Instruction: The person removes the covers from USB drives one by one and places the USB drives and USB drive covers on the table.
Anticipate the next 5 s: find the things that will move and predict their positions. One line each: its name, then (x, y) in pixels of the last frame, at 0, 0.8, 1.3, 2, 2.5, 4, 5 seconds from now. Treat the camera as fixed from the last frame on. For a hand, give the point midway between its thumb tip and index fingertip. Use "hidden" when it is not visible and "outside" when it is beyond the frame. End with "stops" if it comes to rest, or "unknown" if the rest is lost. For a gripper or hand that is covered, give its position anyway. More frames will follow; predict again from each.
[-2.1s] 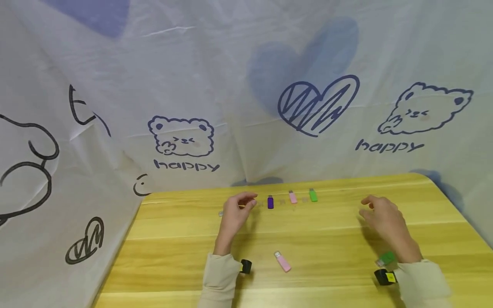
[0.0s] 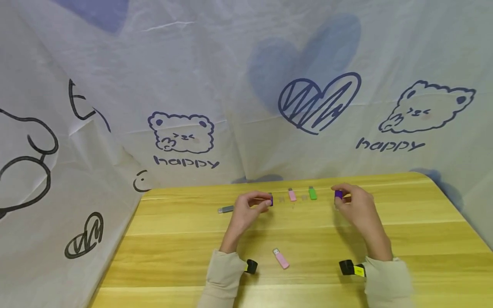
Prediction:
purple USB drive: (339, 194) (293, 197) (283, 202) (281, 204) (281, 206) (312, 197) (330, 195)
clear USB drive cover: hidden (286, 201) (277, 202) (276, 204) (275, 205) (255, 199) (260, 202)
left hand: (268, 198) (273, 197) (274, 198) (274, 198) (274, 199) (254, 193) (259, 196)
right hand: (327, 191) (288, 193) (282, 198) (280, 200) (279, 202) (308, 193) (324, 190)

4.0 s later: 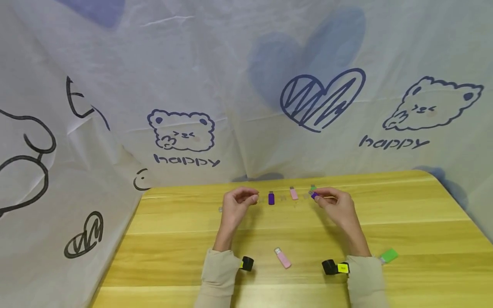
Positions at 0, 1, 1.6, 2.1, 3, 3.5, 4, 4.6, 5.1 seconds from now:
purple USB drive: (314, 196) (333, 194) stops
clear USB drive cover: (257, 198) (262, 201) (270, 202) (292, 200) (327, 197) stops
left hand: (255, 192) (260, 195) (267, 197) (291, 192) (324, 189) (325, 192) (323, 184) (302, 184) (282, 191)
right hand: (310, 192) (326, 189) (330, 190) (340, 190) (367, 193) (372, 194) (368, 193) (363, 191) (358, 195)

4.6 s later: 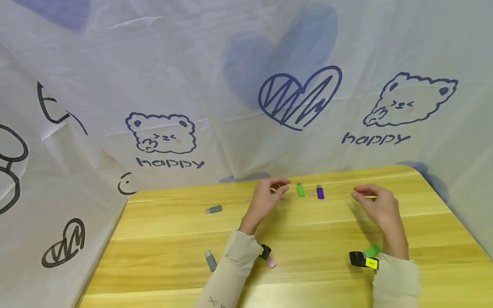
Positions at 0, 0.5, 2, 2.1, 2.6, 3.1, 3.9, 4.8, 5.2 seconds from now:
green USB drive: (372, 252) (372, 252) (372, 253) (373, 254) (365, 245) (336, 216) (301, 192) (271, 200) (270, 203)
clear USB drive cover: hidden hidden (364, 257) (364, 258) (358, 244) (329, 216) (293, 190) (266, 197) (264, 200)
left hand: (286, 183) (266, 191) (237, 189) (237, 188) (241, 189) (245, 189) (253, 191) (263, 194) (264, 196)
right hand: (346, 188) (342, 192) (357, 252) (358, 253) (351, 243) (324, 215) (291, 190) (268, 197) (266, 200)

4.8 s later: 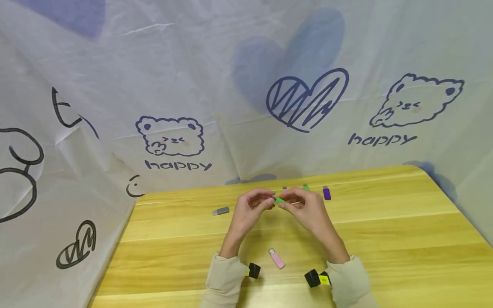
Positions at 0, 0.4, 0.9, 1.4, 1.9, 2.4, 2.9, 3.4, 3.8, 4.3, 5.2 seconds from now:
green USB drive: (279, 201) (277, 204) (276, 204) (274, 205) (273, 207) (292, 199) (334, 205) (332, 212) stops
clear USB drive cover: (273, 198) (272, 201) (271, 202) (269, 203) (268, 204) (258, 203) (263, 205) (268, 206) (271, 207) (296, 211) (325, 213)
left hand: (271, 195) (271, 197) (270, 197) (268, 198) (265, 198) (256, 196) (261, 198) (265, 201) (268, 202) (292, 207) (322, 208)
right hand: (276, 198) (274, 201) (273, 201) (271, 202) (271, 204) (288, 196) (326, 196) (326, 203) (327, 207) (327, 207) (342, 203)

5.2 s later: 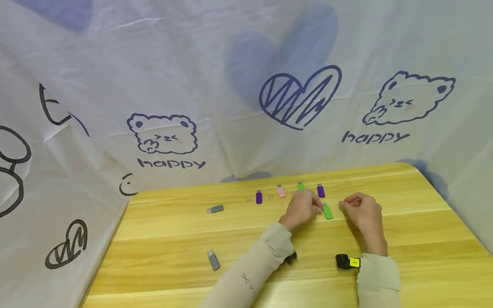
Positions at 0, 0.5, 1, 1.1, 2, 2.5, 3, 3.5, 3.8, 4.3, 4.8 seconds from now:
pink USB drive: (270, 256) (270, 256) (270, 256) (270, 256) (270, 256) (270, 256) (270, 257) (266, 254) (268, 253) (278, 229) (279, 213)
clear USB drive cover: (265, 249) (265, 249) (265, 249) (265, 249) (265, 249) (265, 249) (265, 250) (264, 252) (265, 251) (274, 227) (274, 211)
left hand: (316, 206) (314, 204) (298, 196) (294, 196) (256, 193) (250, 191) (248, 191) (247, 192) (249, 192) (253, 195) (265, 202)
right hand: (336, 201) (335, 201) (331, 198) (328, 196) (294, 200) (268, 226) (264, 247) (266, 248) (266, 247) (275, 225) (274, 210)

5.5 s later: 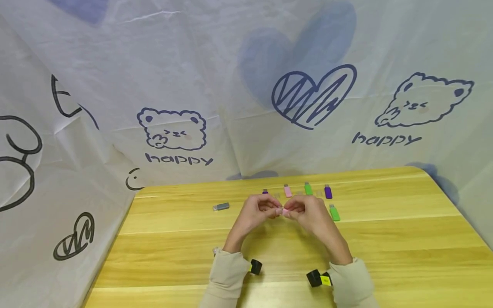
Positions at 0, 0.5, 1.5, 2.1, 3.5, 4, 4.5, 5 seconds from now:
pink USB drive: (286, 212) (285, 213) (314, 203) (313, 209) (315, 212) stops
clear USB drive cover: (280, 210) (280, 212) (270, 207) (273, 209) (304, 211) stops
left hand: (278, 206) (277, 207) (269, 203) (272, 205) (300, 205) (303, 207) (302, 206) (278, 195)
right hand: (281, 208) (281, 209) (307, 197) (309, 202) (327, 197) (325, 199) (321, 199) (309, 197)

